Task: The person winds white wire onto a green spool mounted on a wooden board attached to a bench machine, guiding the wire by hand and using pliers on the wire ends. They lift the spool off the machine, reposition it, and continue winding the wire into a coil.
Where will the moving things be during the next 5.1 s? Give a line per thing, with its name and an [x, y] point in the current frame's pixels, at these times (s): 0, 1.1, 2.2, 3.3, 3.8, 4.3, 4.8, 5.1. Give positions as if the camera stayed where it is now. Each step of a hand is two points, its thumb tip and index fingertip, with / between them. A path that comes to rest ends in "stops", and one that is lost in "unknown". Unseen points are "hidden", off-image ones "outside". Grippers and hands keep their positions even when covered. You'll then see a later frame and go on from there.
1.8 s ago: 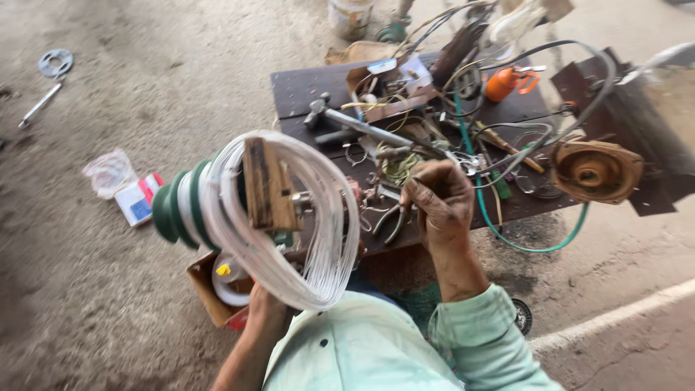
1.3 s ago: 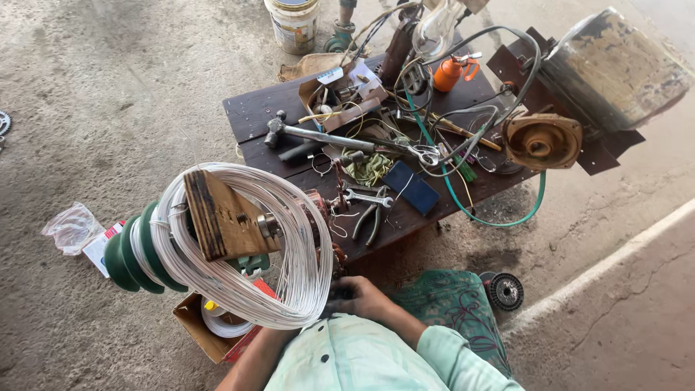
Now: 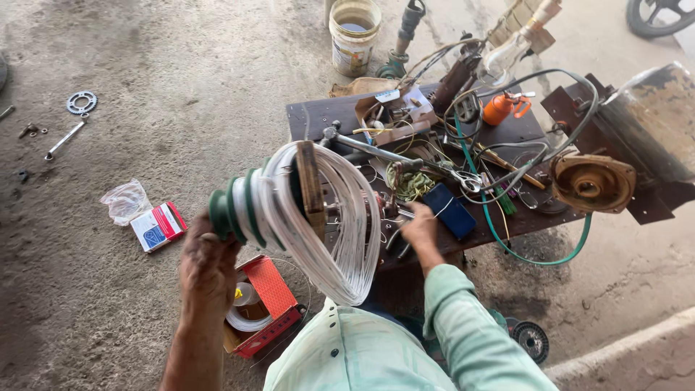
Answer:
coil of white wire: [324, 220] [319, 211] [315, 191] [292, 138] [298, 183] [298, 191] [324, 224] [322, 193]
green stepped spool: [245, 211] [255, 199] [281, 197] [247, 214] [261, 206] [251, 225] [224, 263] [230, 271]
left hand: [208, 239]/[226, 206] [264, 215]/[279, 192] [246, 211]/[260, 196] [227, 215]/[250, 197] [229, 206]/[242, 196] [216, 217]/[234, 200] [197, 278]/[222, 247] [202, 294]/[220, 259]
right hand: [396, 214]/[407, 200] [312, 290]/[321, 283] [316, 252]/[337, 248] [307, 213]/[326, 163] [307, 246]/[313, 218] [302, 255]/[312, 220] [322, 302]/[340, 258] [331, 260]/[340, 220]

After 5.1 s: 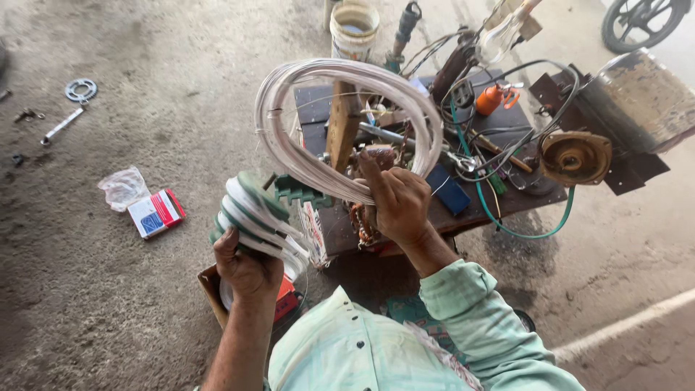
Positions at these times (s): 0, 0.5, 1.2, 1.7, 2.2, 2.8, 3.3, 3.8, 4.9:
coil of white wire: [347, 130] [396, 167] [404, 256] [419, 249] [424, 248] [429, 253] [448, 248] [521, 269] [541, 283]
green stepped spool: [252, 217] [270, 261] [372, 264] [404, 260] [411, 254] [398, 260] [397, 270] [404, 258] [449, 208]
left hand: [228, 232]/[243, 206] [247, 289]/[262, 246] [341, 273]/[361, 255] [361, 266]/[390, 249] [363, 261]/[395, 248] [384, 279]/[385, 263] [374, 300]/[380, 277] [390, 259]/[395, 252] [481, 261]/[464, 225]
right hand: [354, 190]/[364, 152] [414, 231]/[419, 191] [424, 313]/[429, 296] [421, 327]/[431, 283] [426, 310]/[436, 290] [436, 298]/[444, 282] [457, 277]/[459, 261] [522, 292]/[527, 281] [551, 317]/[550, 290]

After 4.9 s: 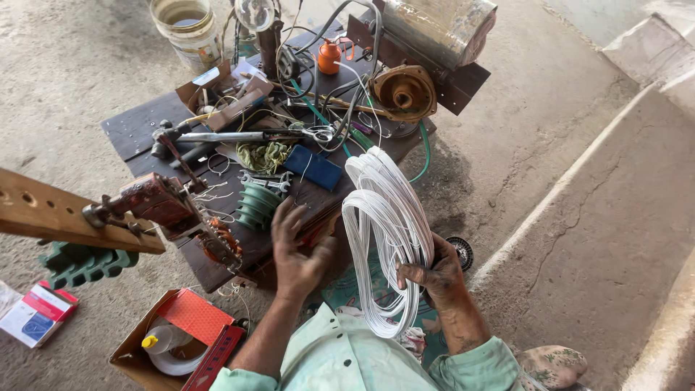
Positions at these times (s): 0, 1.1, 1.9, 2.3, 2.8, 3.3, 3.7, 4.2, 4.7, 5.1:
coil of white wire: [388, 239] [355, 235] [335, 226] [342, 219] [338, 225] [314, 265] [308, 259] [309, 288] [320, 264] [331, 255]
left hand: [330, 240]/[304, 209] [344, 239]/[326, 219] [327, 219]/[256, 168] [320, 218]/[255, 161] [330, 234]/[261, 169] [321, 236]/[282, 195] [307, 230]/[268, 190] [324, 249]/[316, 219] [324, 230]/[292, 210] [327, 243]/[310, 212]
right hand: [402, 271]/[401, 242] [383, 289]/[379, 263] [364, 287]/[370, 267] [378, 273]/[384, 255] [366, 277]/[374, 260] [365, 312]/[357, 289] [363, 312]/[349, 287] [341, 346]/[325, 279] [332, 289]/[339, 259] [359, 280]/[364, 269]

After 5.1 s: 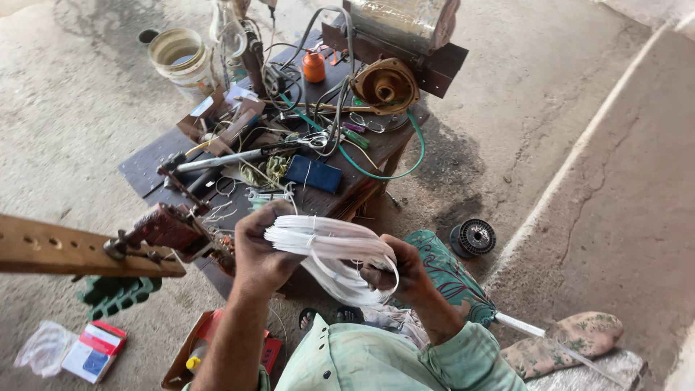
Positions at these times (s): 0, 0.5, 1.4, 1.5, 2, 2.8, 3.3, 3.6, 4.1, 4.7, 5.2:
coil of white wire: [331, 252] [351, 252] [382, 193] [375, 185] [249, 111] [240, 122] stops
green stepped spool: [264, 204] [264, 204] [264, 204] [264, 204] [264, 204] [264, 204] [270, 215] [271, 216] [277, 188] [231, 242] [33, 325]
left hand: [322, 240]/[301, 214] [340, 228]/[332, 218] [363, 175]/[361, 143] [351, 171]/[339, 140] [300, 221]/[294, 214] [261, 304]/[255, 296] [179, 298]/[178, 292] [226, 331]/[228, 325] [241, 311]/[244, 303] [266, 271]/[249, 248] [84, 344]/[61, 330]
right hand: [366, 273]/[369, 261] [360, 278]/[362, 260] [375, 191]/[376, 176] [365, 178]/[374, 162] [258, 120]/[255, 105] [235, 142]/[228, 122] [283, 210]/[289, 201] [279, 189]/[283, 183] [287, 170]/[293, 175] [266, 207]/[264, 211] [144, 260]/[138, 251]

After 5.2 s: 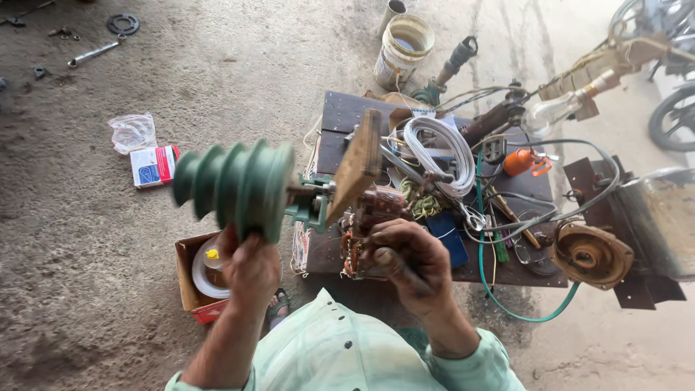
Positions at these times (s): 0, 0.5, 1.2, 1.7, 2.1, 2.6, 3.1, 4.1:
green stepped spool: [237, 189] [316, 151] [263, 162] [258, 161] [267, 157] [277, 156] [254, 156] [270, 159]
left hand: [254, 239]/[247, 210] [322, 191]/[329, 173] [310, 231]/[283, 197] [318, 208]/[305, 189] [327, 201]/[318, 186] [336, 199]/[329, 183] [327, 207]/[307, 190] [340, 198]/[328, 182]
right hand: [384, 256]/[378, 239] [424, 273]/[421, 272] [413, 256]/[419, 253] [392, 232]/[392, 228] [452, 183]/[464, 174] [363, 168]/[366, 157] [494, 181]/[497, 176] [416, 194]/[425, 179]

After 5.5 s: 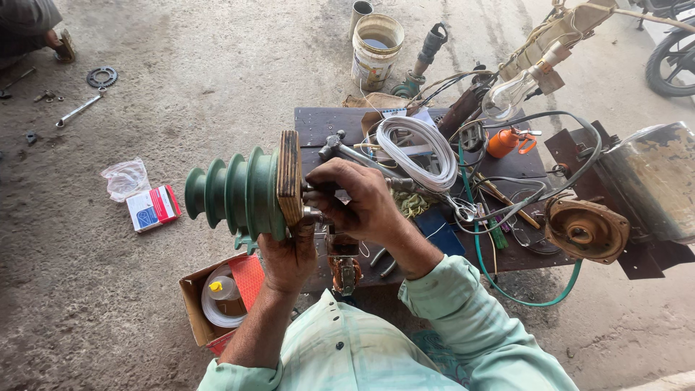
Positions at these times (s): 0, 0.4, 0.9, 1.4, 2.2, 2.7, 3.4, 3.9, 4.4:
green stepped spool: [233, 193] [233, 193] [234, 191] [234, 191] [234, 193] [232, 192] [229, 192] [229, 192] [206, 196]
small metal nut: [307, 187] [305, 186] [306, 185] [306, 186] [307, 185] [304, 179] [304, 183] [304, 182] [286, 193]
left hand: [308, 218]/[298, 208] [306, 217]/[296, 207] [305, 218]/[294, 205] [306, 218]/[295, 204] [306, 218]/[295, 207] [306, 219]/[291, 202] [303, 219]/[292, 205] [305, 215]/[294, 201] [294, 227]/[267, 211]
right hand: [309, 196]/[312, 179] [305, 188]/[308, 180] [306, 202]/[308, 180] [309, 195]/[310, 181] [308, 197]/[313, 178] [305, 173]/[312, 190] [316, 190]/[316, 175] [312, 197]/[310, 175] [445, 172]/[442, 170]

